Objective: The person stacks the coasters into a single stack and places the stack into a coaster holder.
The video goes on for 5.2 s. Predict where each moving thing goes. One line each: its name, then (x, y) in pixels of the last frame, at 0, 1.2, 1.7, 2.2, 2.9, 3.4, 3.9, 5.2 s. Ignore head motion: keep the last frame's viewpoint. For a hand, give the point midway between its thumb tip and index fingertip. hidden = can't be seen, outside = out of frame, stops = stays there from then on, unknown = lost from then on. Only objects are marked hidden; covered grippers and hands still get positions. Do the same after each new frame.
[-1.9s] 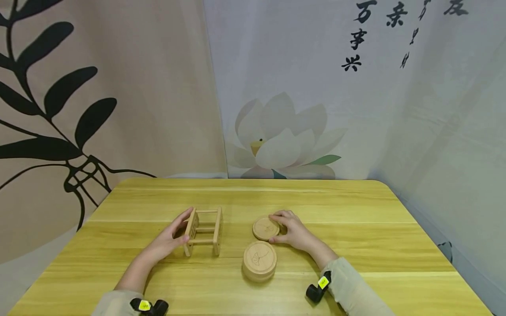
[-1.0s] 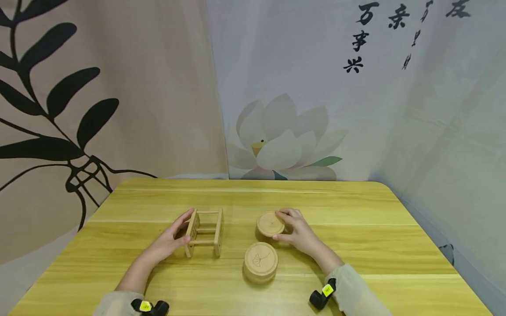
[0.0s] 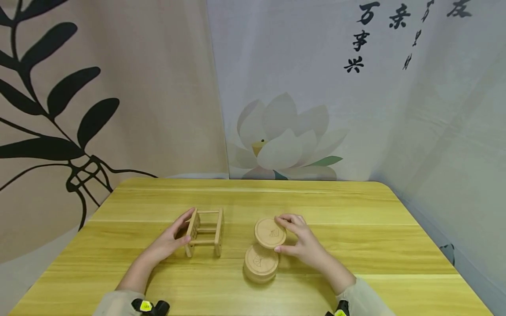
round wooden coaster: (270, 232) (262, 254) (262, 255) (261, 255) (261, 255) (261, 255) (261, 255) hidden
left hand: (189, 222) (189, 222) (189, 222) (189, 222) (187, 220) (195, 216) (219, 226) (249, 251)
right hand: (270, 233) (261, 256) (261, 257) (261, 256) (262, 253) (268, 254) (269, 257) (266, 262)

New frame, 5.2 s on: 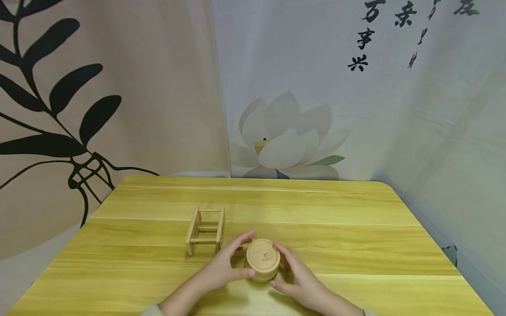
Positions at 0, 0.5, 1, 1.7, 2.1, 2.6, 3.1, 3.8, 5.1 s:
stack of round wooden coasters: (263, 261) (262, 260) (262, 260) (262, 259) (263, 259) (262, 259) (261, 258) (261, 253) (268, 248)
left hand: (250, 250) (253, 252) (257, 252) (258, 252) (259, 253) (258, 253) (257, 252) (253, 244) (256, 237)
right hand: (267, 261) (265, 262) (264, 262) (263, 263) (263, 263) (262, 264) (262, 261) (265, 255) (267, 245)

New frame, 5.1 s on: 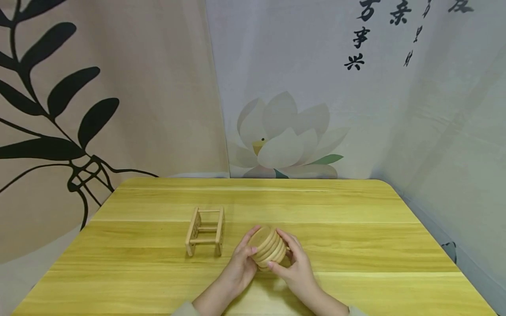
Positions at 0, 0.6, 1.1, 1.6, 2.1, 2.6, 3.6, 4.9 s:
stack of round wooden coasters: (267, 248) (270, 250) (269, 252) (270, 255) (269, 254) (267, 250) (253, 235) (226, 219)
left hand: (256, 236) (257, 242) (259, 244) (259, 248) (259, 248) (257, 245) (244, 231) (217, 215)
right hand: (266, 244) (268, 246) (268, 251) (267, 253) (266, 253) (264, 249) (252, 234) (224, 217)

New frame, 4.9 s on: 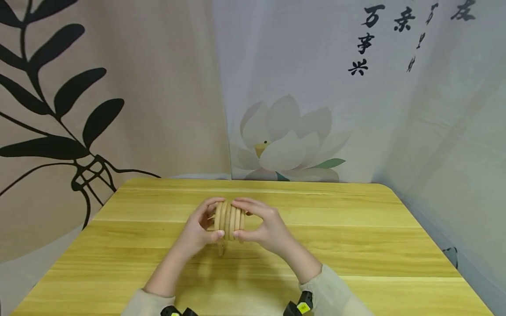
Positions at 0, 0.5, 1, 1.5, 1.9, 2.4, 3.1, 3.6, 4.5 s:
stack of round wooden coasters: (229, 220) (220, 216) (209, 213) (206, 214) (205, 214) (205, 215) (206, 218) (207, 220) (206, 224)
left hand: (220, 216) (210, 212) (201, 209) (198, 208) (197, 209) (197, 210) (198, 212) (199, 214) (201, 216)
right hand: (228, 218) (218, 213) (207, 210) (203, 210) (202, 211) (202, 211) (203, 213) (204, 216) (202, 220)

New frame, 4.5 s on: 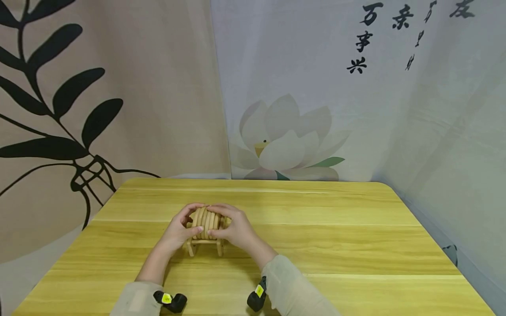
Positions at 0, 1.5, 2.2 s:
left hand: (201, 216) (200, 205) (220, 206)
right hand: (202, 219) (215, 214) (244, 214)

